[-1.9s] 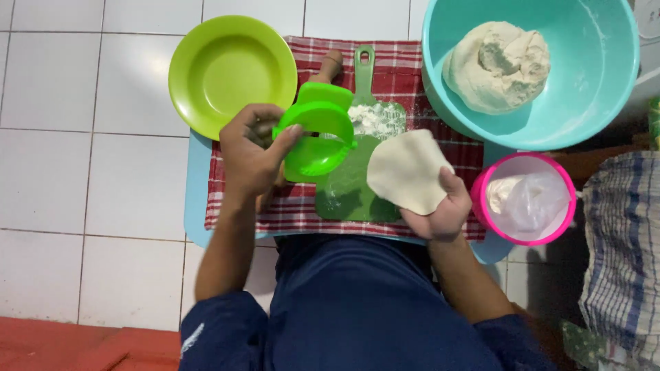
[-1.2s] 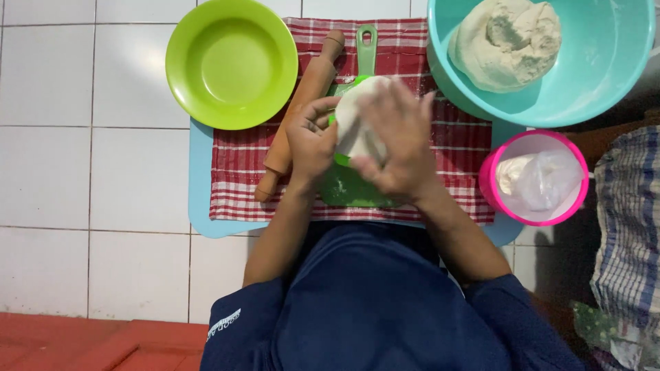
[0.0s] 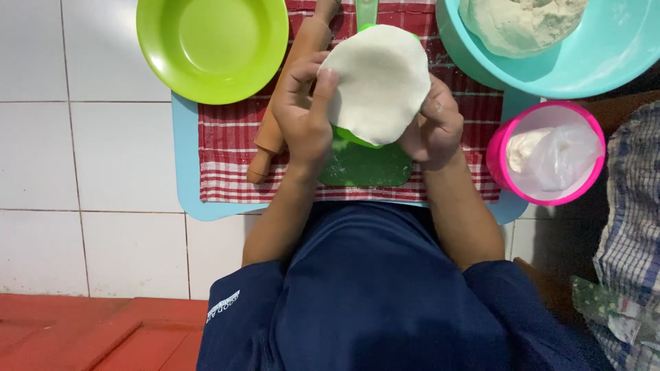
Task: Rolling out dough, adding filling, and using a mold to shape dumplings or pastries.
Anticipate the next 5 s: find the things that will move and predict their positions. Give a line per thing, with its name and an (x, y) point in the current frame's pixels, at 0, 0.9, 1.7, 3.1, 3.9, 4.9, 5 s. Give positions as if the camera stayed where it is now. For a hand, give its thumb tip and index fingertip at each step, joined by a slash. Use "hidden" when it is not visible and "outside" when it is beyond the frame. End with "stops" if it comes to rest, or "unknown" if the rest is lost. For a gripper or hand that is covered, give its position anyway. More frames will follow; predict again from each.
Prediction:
green plastic dumpling mold: (371, 93) (379, 68) (363, 74) (358, 92) (361, 84) (355, 91) (347, 90)
dough wrapper / dumpling: (375, 83) (375, 69) (366, 75) (359, 96) (333, 64) (358, 94) (350, 94)
left hand: (328, 72)/(329, 72) (367, 107)/(356, 78) (356, 98)/(339, 79) (327, 82)/(321, 76) (330, 92)/(319, 72) (284, 22)/(338, 63) (274, 24)/(333, 64)
right hand: (423, 99)/(399, 66) (427, 87)/(411, 61) (414, 76)/(415, 78) (399, 83)/(406, 76) (339, 126)/(350, 105) (342, 129)/(377, 72) (358, 129)/(382, 73)

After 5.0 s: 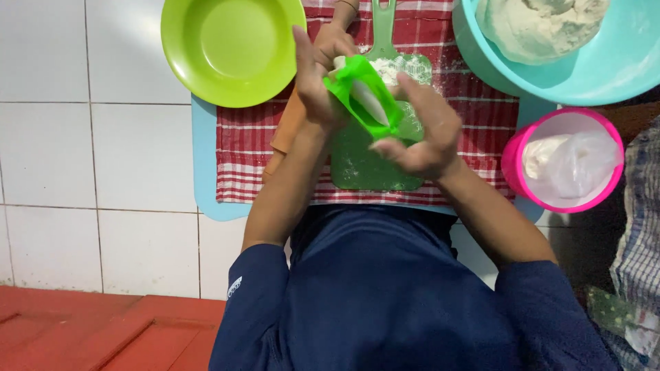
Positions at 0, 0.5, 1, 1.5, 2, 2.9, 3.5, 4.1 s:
green plastic dumpling mold: (365, 97) (336, 72) (342, 78) (338, 76) (338, 83) (354, 102) (365, 110) (436, 86)
dough wrapper / dumpling: (368, 101) (339, 73) (340, 79) (335, 78) (334, 84) (345, 103) (362, 111) (434, 83)
left hand: (296, 33)/(352, 72) (255, 69)/(314, 61) (278, 71)/(329, 65) (272, 70)/(323, 61) (275, 71)/(325, 69) (308, 78)/(346, 86) (341, 86)/(362, 92) (389, 105)/(384, 25)
right hand: (374, 135)/(400, 81) (414, 91)/(428, 72) (376, 103)/(394, 63) (383, 76)/(369, 68) (365, 74)/(359, 71) (394, 100)/(394, 74) (406, 142)/(411, 88) (425, 107)/(465, 91)

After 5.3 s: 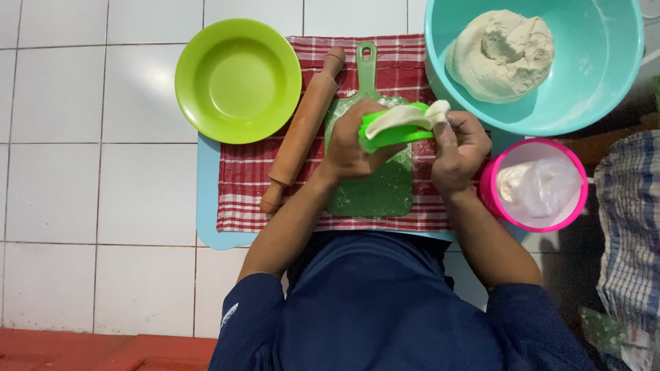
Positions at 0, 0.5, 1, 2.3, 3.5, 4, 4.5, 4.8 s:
green plastic dumpling mold: (397, 127) (398, 132) (404, 137) (409, 138) (392, 100) (401, 108) (396, 114) (396, 97)
dough wrapper / dumpling: (400, 120) (404, 130) (406, 134) hidden hidden (400, 111) (416, 112) (413, 92)
scrap of excess dough: (438, 111) (431, 119) (420, 137) hidden hidden hidden hidden hidden
left hand: (405, 139)/(392, 117) (398, 138)/(396, 116) (390, 144)/(400, 123) (391, 146)/(405, 126) (392, 129)/(372, 90) (377, 126)/(374, 94) (350, 101)/(360, 117) (352, 93)/(366, 110)
right hand: (445, 120)/(440, 126) (421, 128)/(433, 124) (399, 145)/(412, 130) unknown

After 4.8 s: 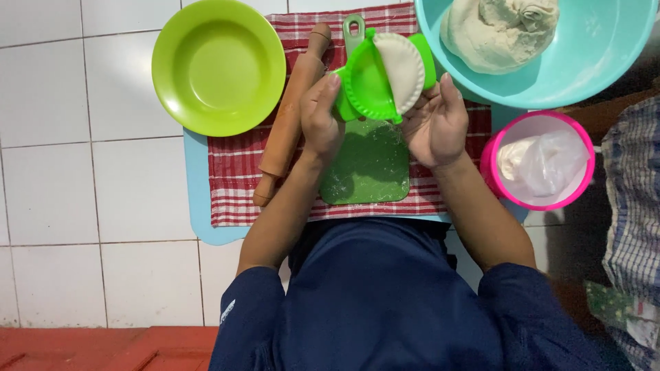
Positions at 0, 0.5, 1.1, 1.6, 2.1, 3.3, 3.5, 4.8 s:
green plastic dumpling mold: (383, 76) (376, 87) (370, 105) (383, 91) (392, 94) (380, 88) (373, 88) hidden
dough wrapper / dumpling: (401, 70) (380, 72) (359, 101) (380, 99) (393, 104) (385, 117) (383, 120) (359, 159)
left hand: (335, 76)/(351, 93) (318, 90)/(328, 54) (339, 79)/(351, 102) (360, 95)/(370, 78) (369, 105)/(381, 88) (359, 101)/(368, 82) (352, 98)/(359, 78) unknown
right hand: (449, 73)/(414, 70) (395, 111)/(396, 69) (408, 102)/(405, 72) (378, 112)/(400, 82) (377, 111)/(393, 102) (382, 117)/(381, 114) (384, 116)/(382, 113) (356, 164)/(352, 152)

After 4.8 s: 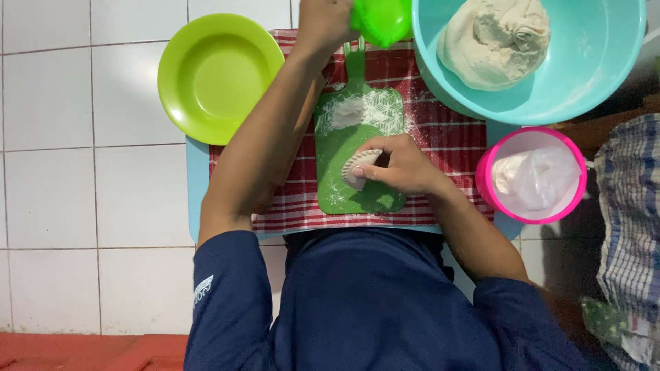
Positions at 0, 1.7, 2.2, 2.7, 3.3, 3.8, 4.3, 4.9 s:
green plastic dumpling mold: hidden (384, 16) (359, 26) (359, 26) (352, 31) outside (382, 2) (372, 74)
dough wrapper / dumpling: (359, 167) (388, 121) (386, 115) (391, 109) (393, 110) (392, 113) (376, 132) (375, 144)
right hand: (356, 172)/(352, 160) (387, 120)/(392, 116) (389, 115)/(390, 110) (396, 112)/(396, 103) (396, 111)/(397, 101) (396, 114)/(397, 105) (377, 133)/(379, 124) (376, 146)/(379, 137)

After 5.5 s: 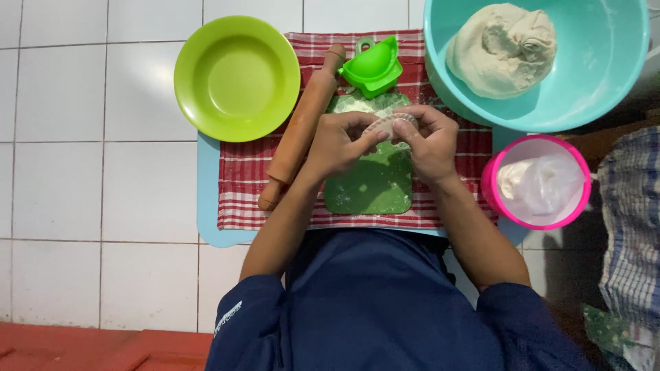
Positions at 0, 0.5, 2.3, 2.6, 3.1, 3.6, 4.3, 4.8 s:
dough wrapper / dumpling: (390, 125) (374, 126) (206, 50) (204, 49) (202, 48) (209, 50) stops
left hand: (384, 133)/(385, 123) (368, 129)/(365, 114) (183, 47)/(177, 51) (186, 41)/(183, 46) (189, 34)/(185, 30) (373, 43)/(366, 35) (486, 91)/(483, 77) (483, 92)/(475, 86)
right hand: (395, 119)/(397, 111) (386, 126)/(388, 117) (245, 47)/(248, 46) (237, 42)/(238, 35) (257, 51)/(249, 33) (494, 59)/(499, 30) (545, 66)/(515, 42) (545, 61)/(532, 60)

